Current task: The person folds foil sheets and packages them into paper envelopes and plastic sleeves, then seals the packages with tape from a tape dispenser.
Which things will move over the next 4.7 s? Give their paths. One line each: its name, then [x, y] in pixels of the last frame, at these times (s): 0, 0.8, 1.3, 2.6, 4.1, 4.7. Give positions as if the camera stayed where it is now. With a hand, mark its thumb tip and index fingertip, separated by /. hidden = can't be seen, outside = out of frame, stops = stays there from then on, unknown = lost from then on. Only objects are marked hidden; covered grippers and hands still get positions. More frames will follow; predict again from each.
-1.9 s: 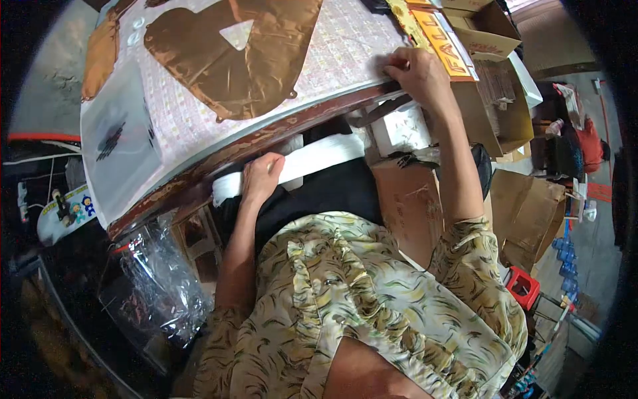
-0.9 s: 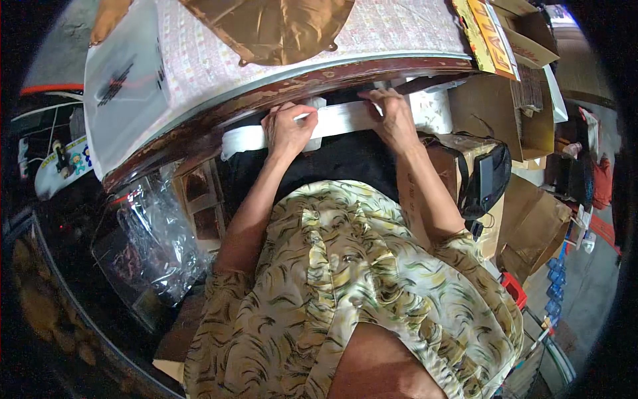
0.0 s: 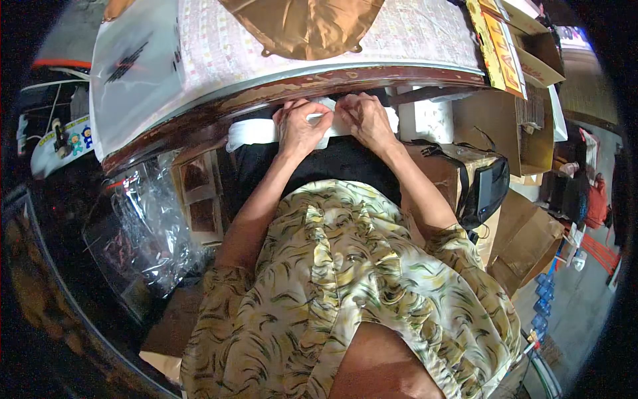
thin white ribbon strand: [329, 116] [332, 110] [370, 86] [384, 103] [407, 100] [467, 114]
left hand: [330, 117]/[325, 114] [326, 132]/[323, 108] [355, 97]/[351, 83] [376, 103]/[371, 118] [389, 130]/[382, 144] [361, 79]/[366, 111]
right hand: [343, 112]/[341, 107] [345, 124]/[345, 122] [407, 78]/[389, 81] [397, 110]/[390, 112] [415, 144]/[398, 107] [513, 214]/[449, 115]

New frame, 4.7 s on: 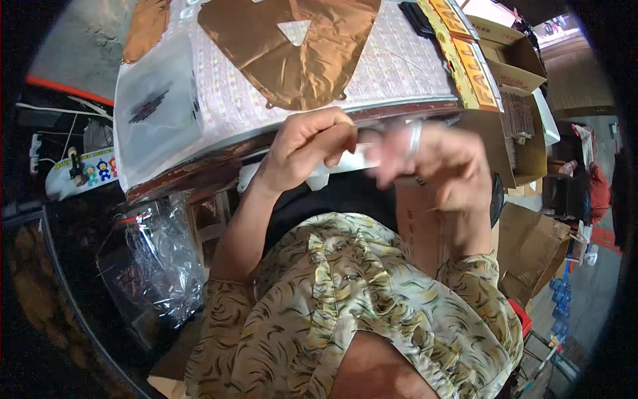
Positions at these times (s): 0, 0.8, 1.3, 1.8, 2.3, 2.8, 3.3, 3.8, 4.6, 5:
thin white ribbon strand: [414, 139] [373, 113] [427, 95] [403, 130] [383, 106] [344, 108] [345, 134] [349, 125] [352, 146] [345, 149]
left hand: [339, 125]/[346, 149] [330, 136]/[336, 158] [326, 159]/[327, 176] [206, 114]/[222, 114] [355, 140]/[363, 123] [346, 130]/[344, 145] [329, 119]/[323, 125] [333, 127]/[343, 124] [352, 156]/[342, 140] [336, 158]/[335, 144]
right hand: [450, 201]/[390, 142] [381, 134]/[375, 114] [441, 142]/[403, 92] [402, 143]/[397, 148] [389, 117]/[372, 124] [352, 129]/[334, 116] [345, 145]/[341, 150] [354, 134]/[341, 136] [357, 156]/[348, 157] [349, 155]/[343, 154]

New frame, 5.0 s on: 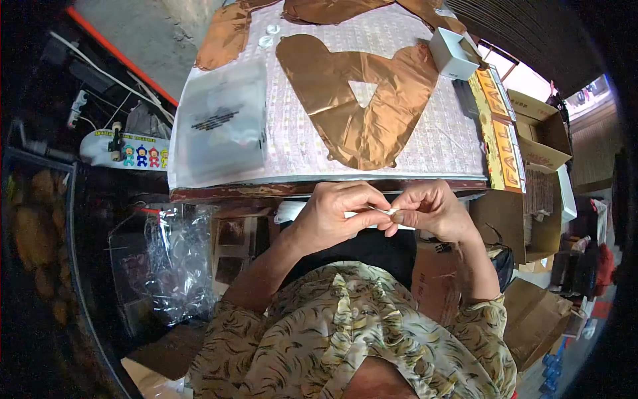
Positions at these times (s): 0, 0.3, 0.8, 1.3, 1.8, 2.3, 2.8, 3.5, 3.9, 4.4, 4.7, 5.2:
thin white ribbon strand: [391, 212] [388, 224] [395, 212] [393, 179] [386, 183] [257, 30] [261, 34] [261, 34] [261, 34] [261, 34] [261, 34] hidden
left hand: [382, 219]/[384, 208] [385, 227]/[380, 223] [386, 217]/[384, 215] [384, 185]/[389, 165] [375, 184]/[374, 175] [249, 24]/[247, 25] [254, 33]/[251, 34] [298, 228]/[300, 226] [312, 182]/[313, 182] [308, 202]/[306, 203] [278, 221]/[276, 223] [326, 214]/[325, 197]
right hand: [394, 219]/[389, 217] [393, 228]/[387, 225] [400, 218]/[396, 212] [399, 183]/[397, 179] [394, 185]/[387, 181] [450, 151]/[447, 143] [446, 153]/[442, 146] [423, 151]/[433, 113] [417, 153]/[427, 113] [421, 153]/[433, 115] [448, 155]/[449, 133] [386, 225]/[399, 195]

